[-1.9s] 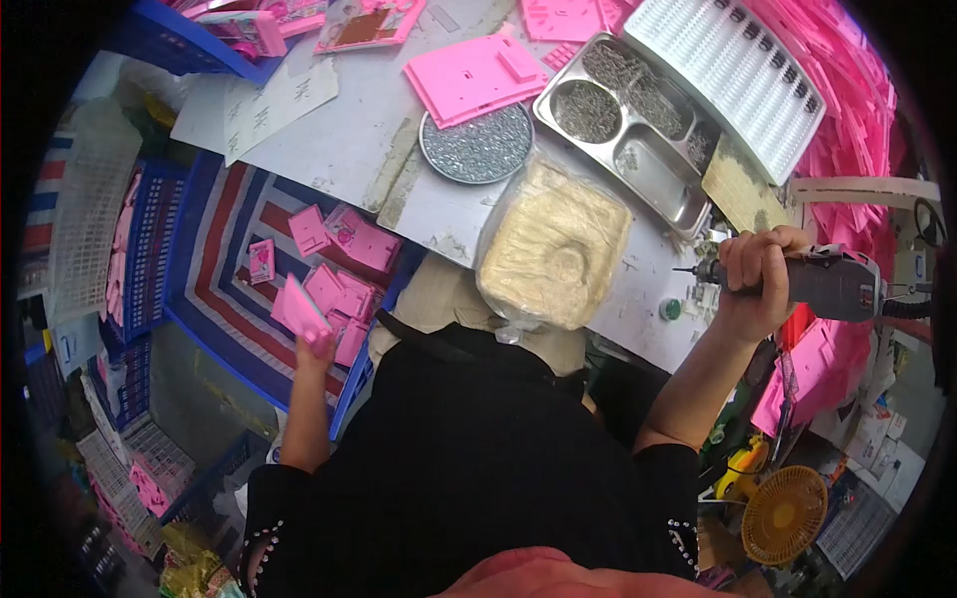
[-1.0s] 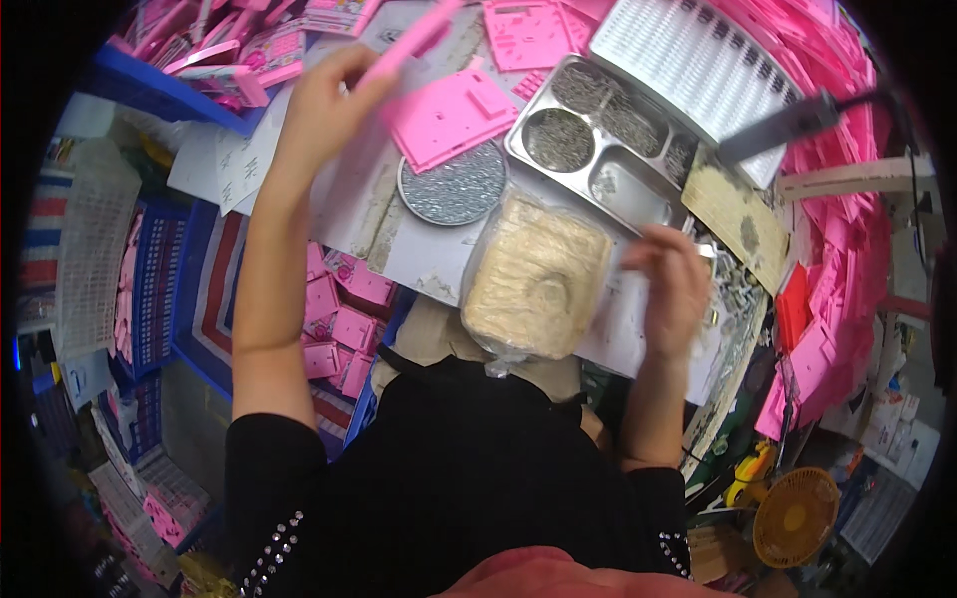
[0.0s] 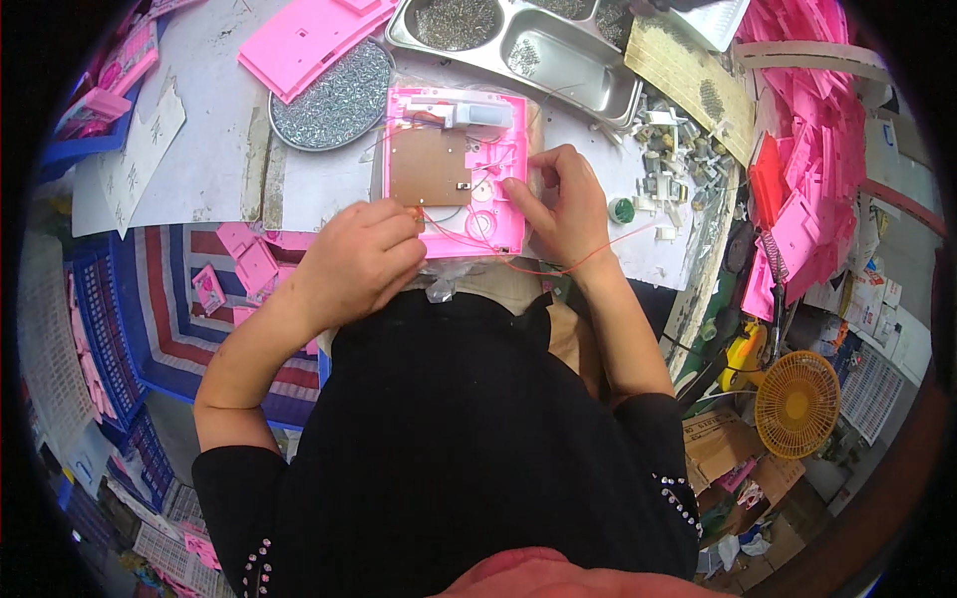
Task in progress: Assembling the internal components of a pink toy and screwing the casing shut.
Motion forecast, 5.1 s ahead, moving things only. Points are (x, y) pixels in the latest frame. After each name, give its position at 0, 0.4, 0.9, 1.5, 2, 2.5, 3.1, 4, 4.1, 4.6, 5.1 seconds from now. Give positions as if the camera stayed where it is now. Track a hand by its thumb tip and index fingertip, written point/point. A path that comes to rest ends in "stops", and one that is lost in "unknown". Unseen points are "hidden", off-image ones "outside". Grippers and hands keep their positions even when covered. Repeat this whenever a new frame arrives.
left hand: (418, 262)/(412, 253) (416, 254)/(410, 244) (485, 266)/(498, 231) (356, 224)/(348, 227) (372, 301)/(371, 282) (396, 261)/(393, 246) (404, 274)/(399, 259) (398, 260)/(395, 243) (396, 258)/(392, 241) (394, 258)/(393, 240) (388, 264)/(390, 241)
right hand: (507, 187)/(536, 167) (549, 138)/(545, 91) (531, 336)/(513, 307) (437, 256)/(421, 214) (408, 258)/(410, 238) outside unknown

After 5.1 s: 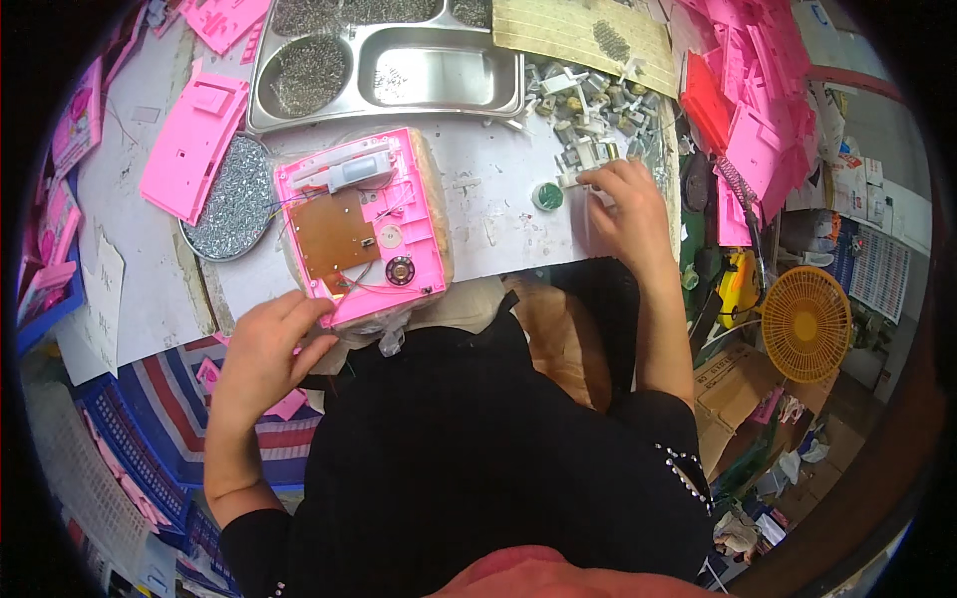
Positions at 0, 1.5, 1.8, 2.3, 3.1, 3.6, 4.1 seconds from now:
white plastic latch: (592, 169) (564, 204) (461, 283) (436, 291) (446, 324) (433, 224) (407, 231)
small metal spring: hidden hidden (400, 276) (411, 292) (429, 336) hidden hidden
left hand: (333, 335)/(326, 314) (414, 113)/(417, 89) (376, 264)/(376, 257) (402, 296)/(394, 286) (435, 318)/(439, 328) (362, 269)/(357, 253) (364, 267)/(361, 253)
right hand: (595, 200)/(587, 180) (553, 231)/(556, 190) (467, 305)/(469, 277) (456, 300)/(448, 283) (475, 318)/(466, 318) (459, 233)/(454, 209) (441, 233)/(427, 216)

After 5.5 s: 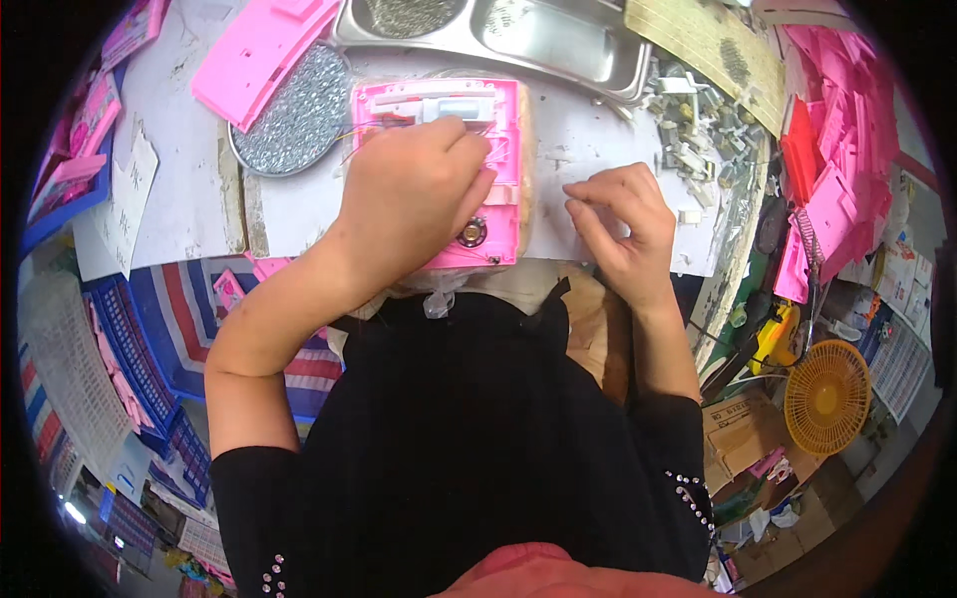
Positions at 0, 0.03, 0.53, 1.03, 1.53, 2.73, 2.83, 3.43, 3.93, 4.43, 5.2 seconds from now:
gray plastic latch: hidden hidden hidden (619, 189) (691, 252) (669, 240) (671, 238) (668, 237) (685, 217) (670, 210) (678, 209)
left hand: (478, 171)/(480, 154) (480, 168)/(481, 154) (456, 212)/(456, 200) (603, 209)/(587, 186) (679, 233)/(641, 231) outside outside outside outside outside (695, 57)/(701, 40)
right hand: (580, 205)/(582, 188) (585, 207)/(587, 192) (659, 141)/(676, 132) (610, 208)/(634, 179) (677, 273)/(686, 259) (653, 268)/(669, 234) (655, 269)/(672, 233) (653, 268)/(668, 235) (658, 233)/(679, 208) (657, 228)/(671, 202) (716, 48)/(686, 76)

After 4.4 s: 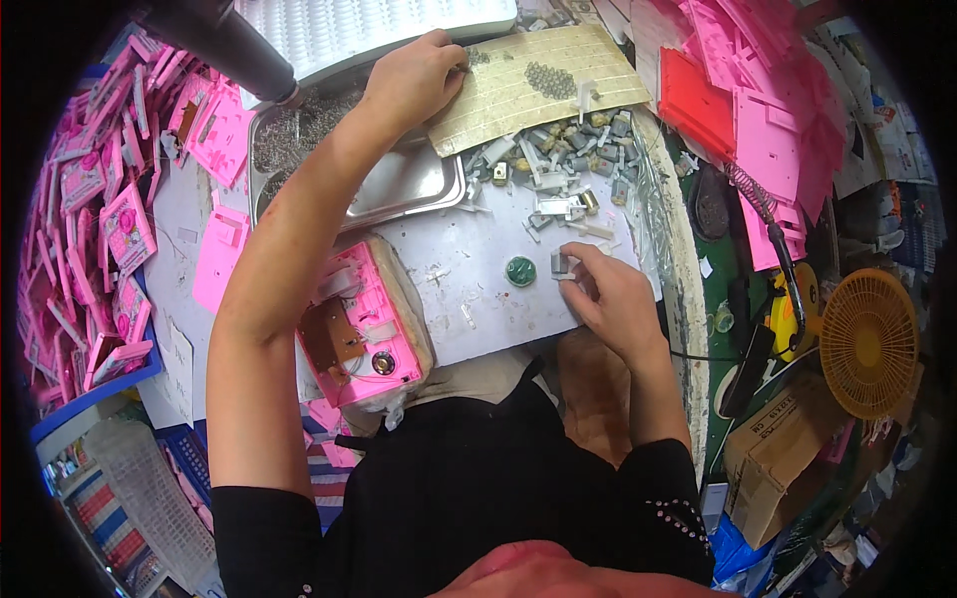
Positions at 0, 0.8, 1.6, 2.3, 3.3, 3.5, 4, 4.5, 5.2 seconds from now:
gray plastic latch: (562, 265) (552, 265) (552, 265) (552, 265) (532, 263) (514, 266) (378, 365) (361, 380) (365, 399)
small metal spring: hidden (479, 108) (458, 116) (349, 315) (379, 390) (374, 389) (399, 378) (388, 378) (383, 387)
left hand: (458, 72)/(459, 63) (472, 124)/(464, 105) (458, 111)/(438, 135) (338, 307)/(347, 312) (364, 392)/(364, 383) (369, 389)/(366, 383) (396, 383)/(381, 352) (393, 385)/(369, 364) (382, 389)/(367, 384)
right hand: (569, 284)/(568, 253) (484, 99)/(489, 141) (467, 124)/(468, 114) (570, 272)/(578, 254) (553, 276)/(546, 246) (545, 270)/(523, 245) (416, 376)/(400, 333) (408, 385)/(382, 342) (408, 403)/(388, 384)

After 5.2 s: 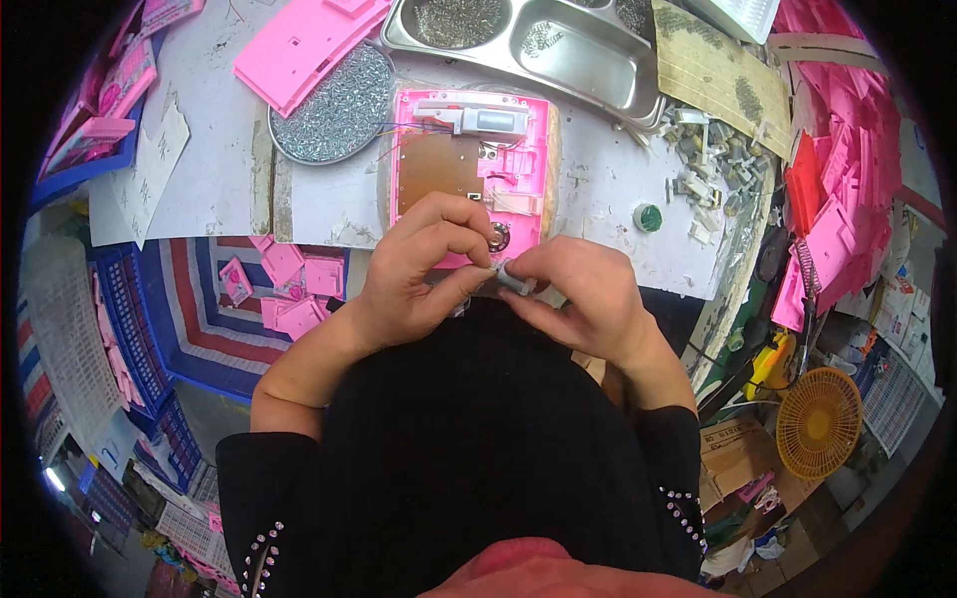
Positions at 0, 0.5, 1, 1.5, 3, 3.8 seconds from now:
gray plastic latch: (514, 278) (527, 239) (545, 171) (586, 196) (573, 187) (586, 184)
left hand: (485, 268)/(481, 257) (465, 239)/(469, 226) (459, 180)/(463, 170) (488, 162)/(490, 153) (473, 155)/(471, 148) (476, 162)/(467, 153)
right hand: (509, 296)/(514, 268) (531, 250)/(540, 227) (550, 190)/(563, 162) (582, 212)/(598, 187) (564, 205)/(580, 176) (574, 204)/(590, 173)

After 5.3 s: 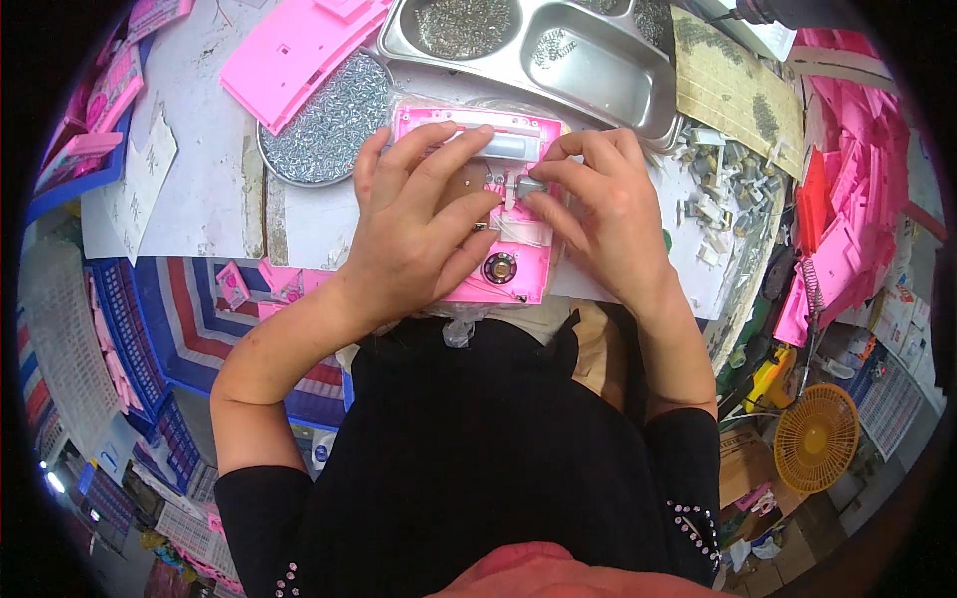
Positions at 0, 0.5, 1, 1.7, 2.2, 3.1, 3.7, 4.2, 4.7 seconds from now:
left hand: (482, 238)/(492, 198) (455, 227)/(451, 210) (402, 166)/(392, 122) (411, 224)/(410, 203) (428, 215)/(428, 195) (420, 212)/(422, 177) (411, 205)/(435, 110) (512, 179)/(513, 172) (488, 183)/(488, 179)
right hand: (540, 198)/(543, 175) (547, 204)/(545, 177) (568, 199)/(588, 171) (516, 198)/(510, 189) (508, 196)/(499, 183) (519, 197)/(512, 179) (539, 176)/(544, 165) (563, 191)/(568, 182) (801, 356)/(797, 348)

